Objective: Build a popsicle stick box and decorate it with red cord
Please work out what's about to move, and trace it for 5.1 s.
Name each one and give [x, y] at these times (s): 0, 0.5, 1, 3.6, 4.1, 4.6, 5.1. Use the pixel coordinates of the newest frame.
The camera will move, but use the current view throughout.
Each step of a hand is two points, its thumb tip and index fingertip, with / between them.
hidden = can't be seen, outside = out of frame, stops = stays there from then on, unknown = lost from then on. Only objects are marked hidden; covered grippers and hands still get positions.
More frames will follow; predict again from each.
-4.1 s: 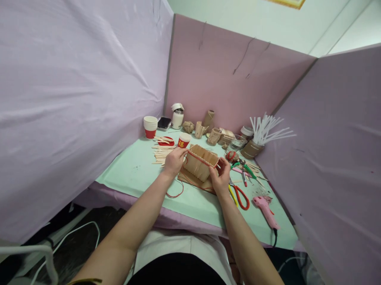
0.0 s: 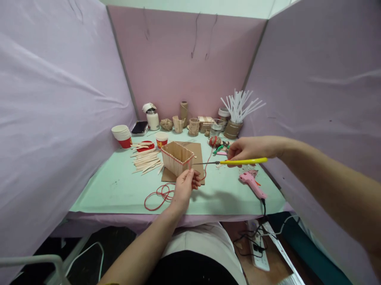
scissors with yellow and red handles: [234, 162] [210, 142] [203, 139] [200, 132] [223, 152] [219, 169] [218, 168]
red cord: [161, 196] [149, 198] [147, 197] [150, 197] [147, 199] [155, 198] [155, 198]
left hand: [195, 168]/[198, 175] [194, 167]/[199, 176] [195, 168]/[201, 175] [198, 168]/[203, 175] [195, 189]/[195, 191] [187, 159]/[185, 156] [186, 164]/[180, 153]
right hand: [225, 167]/[235, 166] [201, 145]/[219, 144] [195, 143]/[215, 141] [187, 89]/[200, 106] [220, 150]/[226, 151] [221, 171]/[224, 169] [219, 172]/[223, 170]

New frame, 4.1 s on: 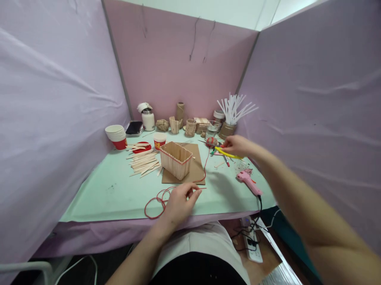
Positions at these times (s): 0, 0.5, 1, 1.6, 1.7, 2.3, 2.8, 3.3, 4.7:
popsicle stick box: [176, 159] [179, 156] [180, 155] [178, 159] [177, 159] [182, 161] [184, 161] [188, 158] [186, 157]
scissors with yellow and red handles: [224, 152] [218, 169] [217, 168] [221, 172] stops
red cord: [160, 201] [172, 199] [172, 199] [172, 199] [172, 199] [172, 199] [172, 199] [172, 199] [153, 207]
left hand: [200, 189]/[200, 191] [190, 160]/[187, 157] [189, 165]/[183, 153] [184, 174]/[169, 161] [184, 173]/[168, 160] [168, 165]/[165, 155] [183, 171]/[174, 157] [184, 170]/[179, 155] [164, 174]/[166, 174]
right hand: [220, 151]/[226, 151] [220, 171]/[223, 169] [218, 172]/[222, 169] [183, 139]/[177, 143] [177, 138]/[172, 144] [201, 156]/[196, 154] [194, 169]/[189, 154] [196, 168]/[195, 151] [195, 165]/[194, 148]

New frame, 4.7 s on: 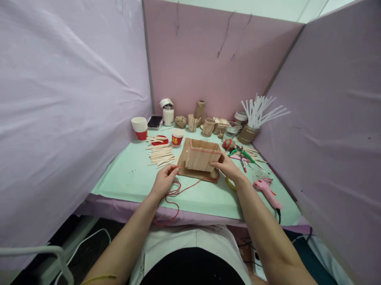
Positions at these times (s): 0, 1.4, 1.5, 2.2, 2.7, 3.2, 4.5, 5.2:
red cord: [173, 195] [236, 182] [234, 182] [223, 188] [225, 205] [223, 209] [216, 206] [209, 208]
left hand: [179, 168]/[181, 169] [213, 184]/[213, 183] [213, 184]/[212, 184] [210, 183]/[210, 185] [209, 188]/[209, 188] [204, 185]/[205, 185] [207, 189]/[206, 193] [206, 190]/[203, 195]
right hand: [210, 164]/[211, 147] [222, 183]/[218, 185] [218, 186]/[213, 184] [212, 188]/[210, 180] [211, 187]/[210, 190] [212, 187]/[208, 188] [210, 187]/[205, 188] [207, 188]/[205, 193]

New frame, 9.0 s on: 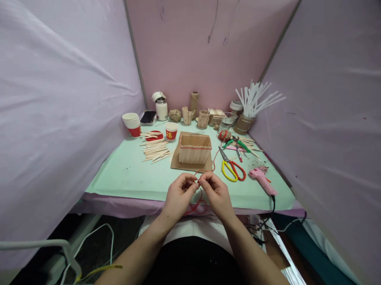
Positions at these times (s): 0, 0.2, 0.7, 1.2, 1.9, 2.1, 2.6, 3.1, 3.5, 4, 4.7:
left hand: [199, 182]/[197, 182] [199, 183]/[195, 185] [199, 183]/[198, 187] [195, 180]/[193, 184] [195, 184]/[198, 187] [196, 184]/[199, 187] [199, 185]/[202, 185] [200, 185]/[204, 184] [197, 176]/[200, 179] [195, 167]/[198, 171] [194, 169]/[197, 172]
right hand: [201, 178]/[201, 183] [201, 178]/[201, 182] [203, 180]/[198, 178] [197, 187]/[198, 190] [205, 186]/[197, 179] [204, 187]/[196, 185] [204, 179]/[203, 182] [202, 180]/[203, 183] [201, 174]/[200, 177] [198, 164]/[198, 168] [198, 167]/[197, 170]

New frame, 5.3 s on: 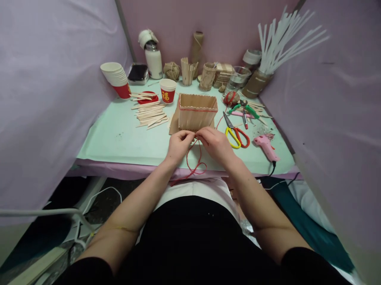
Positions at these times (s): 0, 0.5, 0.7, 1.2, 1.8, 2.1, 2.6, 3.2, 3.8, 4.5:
left hand: [193, 134]/[196, 138] [196, 138]/[197, 145] [195, 140]/[195, 147] [203, 140]/[200, 135] [200, 139]/[198, 138] [201, 138]/[199, 137] [199, 136]/[198, 138] [198, 138]/[197, 141] [198, 141]/[201, 142] [201, 143]/[202, 148]
right hand: [199, 136]/[194, 138] [201, 140]/[198, 141] [200, 142]/[198, 144] [202, 139]/[201, 140] [205, 135]/[203, 135] [202, 137]/[202, 140] [205, 135]/[204, 140] [212, 130]/[211, 139] [208, 137]/[203, 134] [210, 137]/[208, 140]

